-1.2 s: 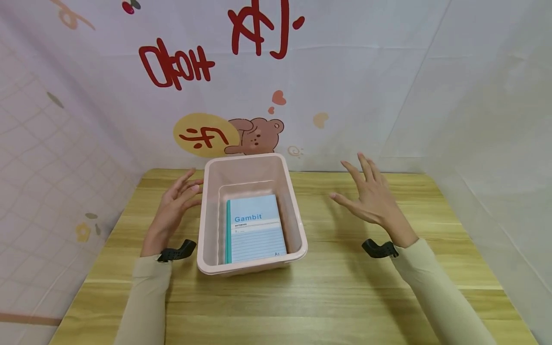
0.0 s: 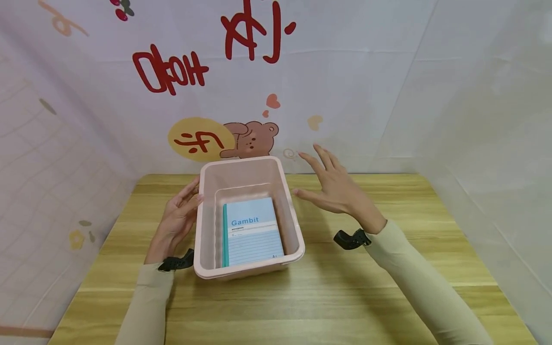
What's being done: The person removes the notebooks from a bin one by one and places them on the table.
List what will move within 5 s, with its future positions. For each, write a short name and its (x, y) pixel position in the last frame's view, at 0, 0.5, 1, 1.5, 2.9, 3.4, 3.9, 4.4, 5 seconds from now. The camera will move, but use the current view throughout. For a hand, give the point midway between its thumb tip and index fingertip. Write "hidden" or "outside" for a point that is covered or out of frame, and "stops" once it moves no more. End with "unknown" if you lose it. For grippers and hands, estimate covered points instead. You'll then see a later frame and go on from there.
light blue Gambit notebook: (252, 231) (252, 231) (252, 231) (252, 231) (252, 231) (252, 231) (252, 227) (252, 223) (249, 212)
right hand: (297, 172) (273, 169) (244, 168) (221, 179) (224, 211) (224, 209) (220, 207) (220, 208) (212, 189)

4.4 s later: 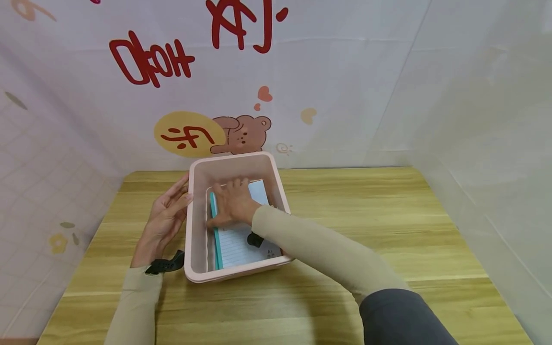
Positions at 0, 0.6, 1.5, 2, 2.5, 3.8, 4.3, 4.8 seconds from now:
light blue Gambit notebook: (244, 222) (241, 212) (238, 195) (257, 168) (294, 161) (319, 193) (318, 199) (319, 199)
right hand: (211, 207) (202, 187) (201, 158) (229, 127) (273, 122) (297, 172) (294, 180) (295, 176)

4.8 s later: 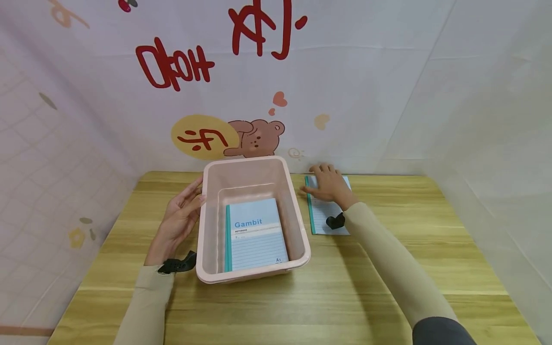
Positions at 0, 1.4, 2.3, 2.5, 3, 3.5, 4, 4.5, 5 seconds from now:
right hand: (306, 180) (290, 156) (235, 168) (225, 174) (223, 192) (224, 202) (225, 211) (225, 206) (225, 206)

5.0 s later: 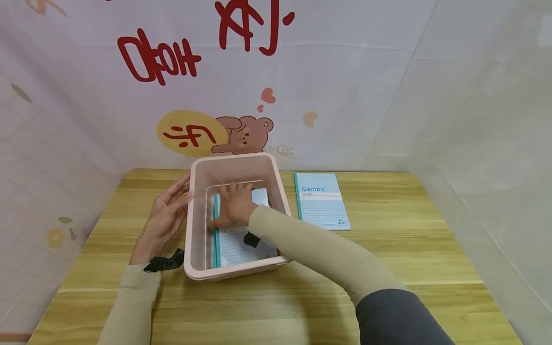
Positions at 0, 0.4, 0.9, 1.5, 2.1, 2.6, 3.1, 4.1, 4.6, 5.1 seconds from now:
light blue Gambit notebook: (245, 227) (245, 222) (241, 213) (236, 207) (237, 195) (254, 174) (287, 160) (353, 170) (371, 184) (375, 195)
right hand: (213, 204) (211, 205) (204, 190) (200, 178) (197, 162) (219, 133) (255, 118) (330, 139) (346, 157) (349, 171)

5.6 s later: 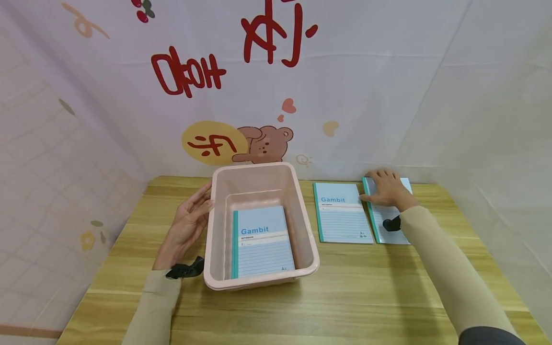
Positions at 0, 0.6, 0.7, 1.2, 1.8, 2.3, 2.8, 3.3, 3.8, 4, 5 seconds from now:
right hand: (364, 186) (361, 184) (359, 183) (353, 175) (332, 163) (307, 154) (277, 157) (248, 168) (233, 185) (231, 189) (233, 214)

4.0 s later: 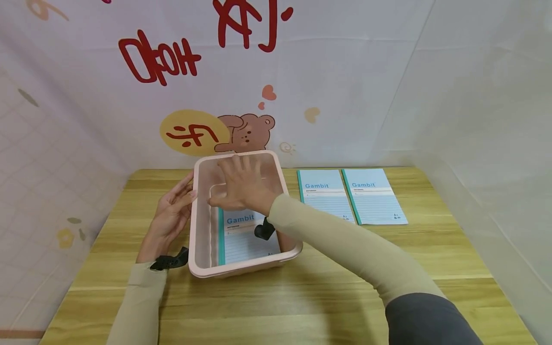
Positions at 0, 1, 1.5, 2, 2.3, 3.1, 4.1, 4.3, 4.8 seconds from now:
light blue Gambit notebook: (248, 228) (248, 228) (247, 228) (248, 225) (248, 223) (245, 211) (234, 195) (236, 186) (268, 155)
right hand: (212, 180) (217, 206) (218, 206) (218, 206) (216, 204) (209, 187) (195, 161) (197, 150) (232, 112)

